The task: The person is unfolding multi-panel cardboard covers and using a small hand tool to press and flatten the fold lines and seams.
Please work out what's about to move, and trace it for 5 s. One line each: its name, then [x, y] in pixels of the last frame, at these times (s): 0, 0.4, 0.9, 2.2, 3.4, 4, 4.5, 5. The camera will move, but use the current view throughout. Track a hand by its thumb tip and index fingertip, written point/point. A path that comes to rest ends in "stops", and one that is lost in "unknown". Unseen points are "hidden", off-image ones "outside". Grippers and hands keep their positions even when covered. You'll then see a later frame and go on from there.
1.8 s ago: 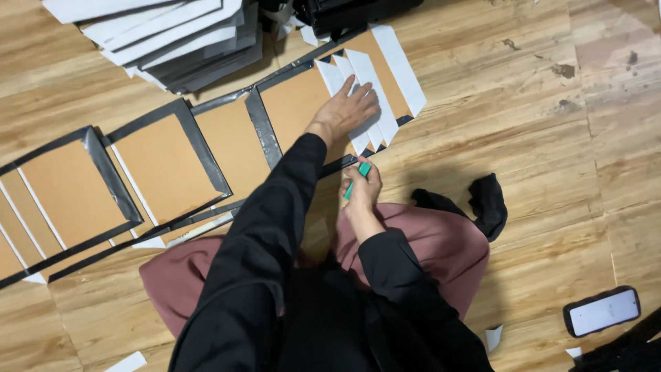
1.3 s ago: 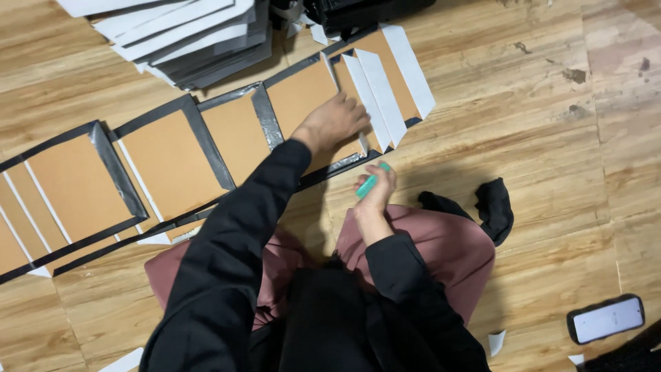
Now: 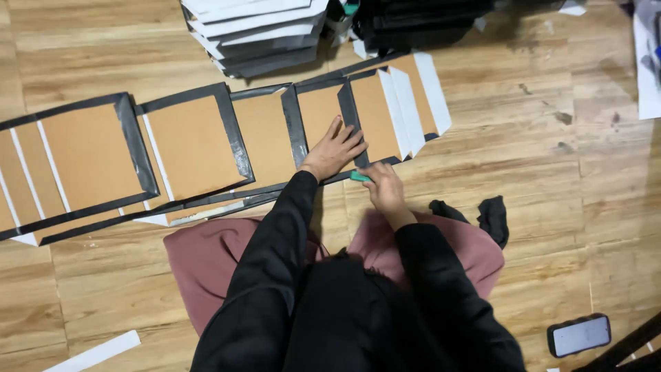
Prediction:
green lighter-shaped hand tool: [362, 178] [409, 176] [398, 175] [389, 177] [387, 164] [354, 83] [374, 153] [385, 177]
black-edged cardboard cover: [322, 116] [308, 120] [279, 136] stops
black-edged cardboard cover: [376, 116] [376, 116] [376, 116] [376, 116] [324, 123] stops
left hand: [349, 150]/[365, 141] [333, 160]/[342, 151] [378, 142]/[390, 129] [348, 109]/[350, 71] [356, 153]/[375, 136] [357, 159]/[368, 137] [356, 158]/[363, 138] [355, 159]/[360, 142]
right hand: [361, 177]/[362, 168] [418, 164]/[408, 159] [391, 162]/[399, 161] [383, 165]/[387, 165] [378, 158]/[382, 157] [355, 96]/[359, 85] [371, 156]/[376, 147] [387, 178]/[389, 172]

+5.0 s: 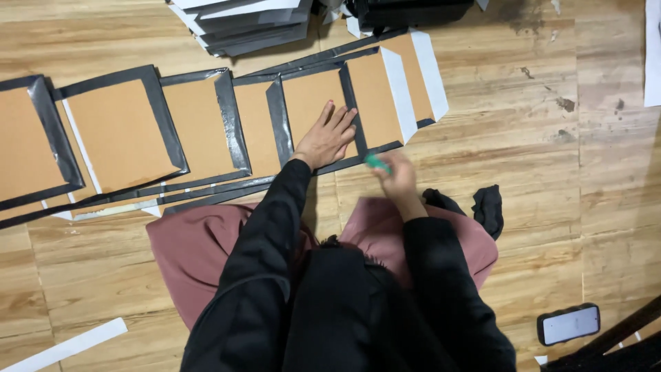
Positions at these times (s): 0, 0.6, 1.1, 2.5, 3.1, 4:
green lighter-shaped hand tool: [378, 163] [412, 139] [414, 143] [395, 150] [437, 109] [458, 105]
black-edged cardboard cover: [377, 99] [365, 92] [354, 92] [354, 95] [344, 94] [344, 94]
black-edged cardboard cover: [416, 76] [416, 76] [416, 76] [416, 76] [400, 71] [398, 82]
left hand: [347, 144]/[352, 126] [378, 117]/[389, 104] [380, 122]/[402, 110] [371, 133]/[388, 118] [395, 113]/[424, 93] [401, 120]/[416, 105]
right hand: [380, 165]/[382, 158] [395, 136]/[414, 135] [416, 130]/[417, 126] [403, 152]/[402, 144] [431, 115]/[446, 104] [480, 93]/[468, 89]

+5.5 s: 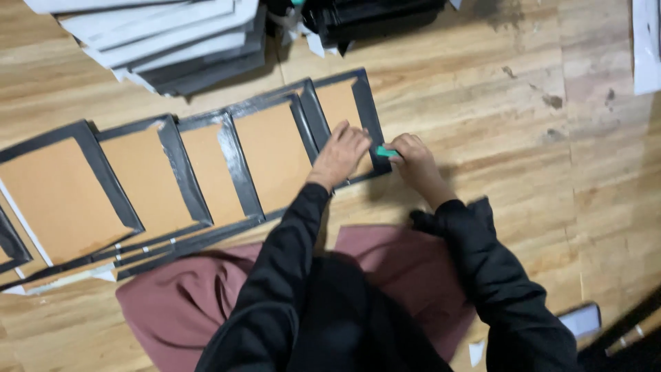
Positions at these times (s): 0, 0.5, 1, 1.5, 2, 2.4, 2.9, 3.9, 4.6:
green lighter-shaped hand tool: [387, 153] [365, 114] [423, 206] stops
black-edged cardboard cover: [62, 198] [62, 198] [62, 198] [62, 198] [62, 198] [62, 198] [62, 198] [62, 198] [84, 219]
black-edged cardboard cover: [150, 181] [150, 181] [150, 181] [150, 181] [150, 181] [150, 181] [150, 181] [225, 186] [262, 173]
black-edged cardboard cover: [212, 174] [212, 174] [212, 174] [212, 174] [212, 174] [255, 172] [260, 165] hidden hidden
black-edged cardboard cover: [274, 158] [274, 158] [274, 158] [280, 160] [332, 143] [333, 144] [333, 144] hidden hidden
black-edged cardboard cover: [346, 119] [345, 117] [310, 214] [310, 214] [310, 214] [310, 214] [310, 214] hidden hidden
left hand: [370, 151]/[365, 148] [369, 156]/[366, 139] [241, 168]/[229, 156] [246, 234]/[229, 211] [305, 224]/[287, 193] [239, 221]/[210, 192] [257, 234]/[213, 199] [254, 229]/[215, 201] [92, 274]/[70, 255]
right hand: [384, 161]/[385, 150] [365, 122]/[365, 110] [381, 193]/[384, 176] [312, 153]/[337, 146] [370, 138]/[391, 126] [287, 159]/[308, 156] [289, 149]/[299, 140] [344, 130]/[360, 124] [152, 199]/[173, 188]

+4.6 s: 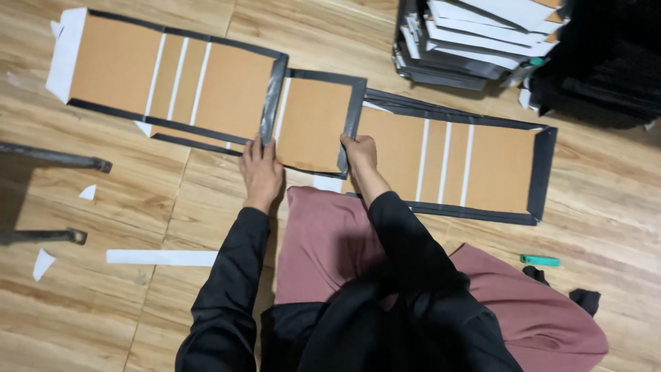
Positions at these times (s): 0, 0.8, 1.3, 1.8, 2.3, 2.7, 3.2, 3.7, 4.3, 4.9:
black-edged cardboard cover: [167, 77] [167, 77] [179, 86] [383, 134] [453, 159] [438, 165] [479, 184] [464, 189] [443, 196] [419, 197]
black-edged cardboard cover: [310, 122] [438, 159] [438, 159] [438, 159] hidden hidden hidden hidden hidden hidden
left hand: [278, 164]/[273, 142] [240, 146]/[217, 127] [242, 157]/[221, 136] [295, 150]/[265, 131] [412, 118]/[404, 94] [436, 129]/[407, 109] [460, 172]/[455, 142] [452, 188]/[466, 149] [417, 194]/[438, 159] [364, 191]/[382, 167]
right hand: [342, 136]/[353, 138] [430, 148]/[435, 143] [285, 122]/[292, 122] [501, 143]/[513, 129] [538, 178]/[541, 186] [516, 188]/[534, 192] [547, 213]/[567, 201] [521, 222]/[568, 204] [513, 232]/[565, 206] [510, 233]/[527, 219]

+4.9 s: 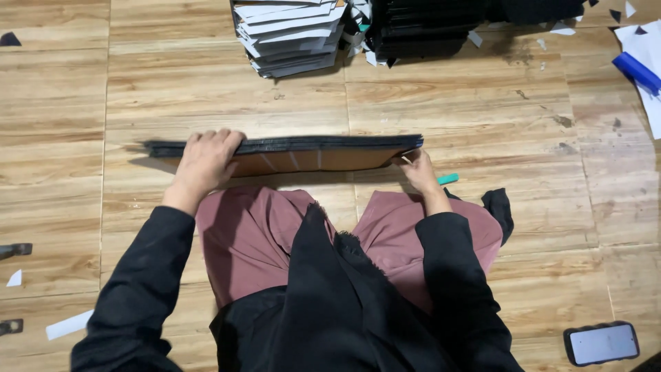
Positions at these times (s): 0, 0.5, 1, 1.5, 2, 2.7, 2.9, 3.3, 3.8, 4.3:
black-edged cardboard cover: [283, 155] [279, 180] [218, 92] outside outside stops
cardboard cover with white flaps: hidden hidden [474, 46] [474, 46] [474, 46] [501, 81] [498, 79] [498, 66] [351, 45] [322, 115]
left hand: [235, 168]/[237, 141] [228, 196]/[241, 184] [163, 81]/[187, 74] outside [311, 120]/[307, 94] [447, 159]/[455, 162] [451, 159]/[453, 162] [423, 153]/[412, 149] [281, 133]/[314, 128] [267, 165]/[246, 182]
right hand: [392, 163]/[396, 145] [389, 192]/[382, 173] [364, 189]/[355, 164] outside [350, 33]/[344, 28] [450, 100]/[446, 67] [452, 97]/[452, 67] [461, 95]/[459, 73] [537, 28]/[606, 39] [390, 156]/[406, 166]

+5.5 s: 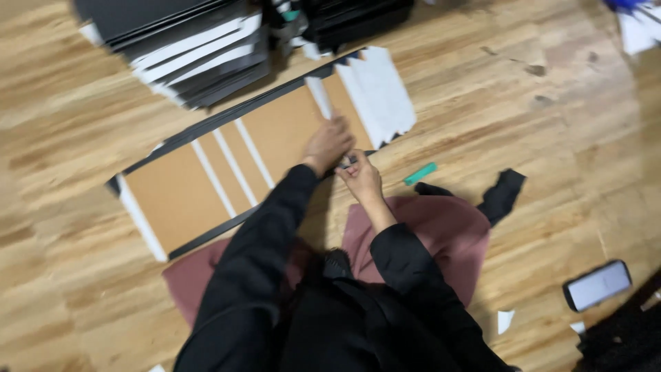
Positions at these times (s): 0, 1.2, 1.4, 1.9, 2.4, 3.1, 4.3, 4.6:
green lighter-shaped hand tool: [420, 174] [265, 86] [290, 118] [312, 162] [397, 145] [357, 167] [290, 102] [316, 171]
cardboard cover with white flaps: [236, 168] [212, 179] [210, 176] [214, 175] [177, 190] [138, 211] stops
cardboard cover with white flaps: [346, 109] [346, 109] [346, 109] [346, 109] [317, 127] [287, 144] [273, 148] [274, 144]
left hand: [346, 144]/[349, 141] [304, 166]/[309, 146] [299, 162]/[307, 143] [298, 165]/[305, 142] [277, 172]/[284, 151] [311, 168]/[308, 139] [308, 151]/[309, 145] [311, 151]/[320, 138]
right hand: [340, 171]/[349, 155] [280, 97]/[274, 86] [301, 127]/[299, 117] [320, 170]/[321, 162] [395, 150]/[402, 137] [341, 173]/[349, 174] [301, 110]/[297, 101] [328, 175]/[324, 169]

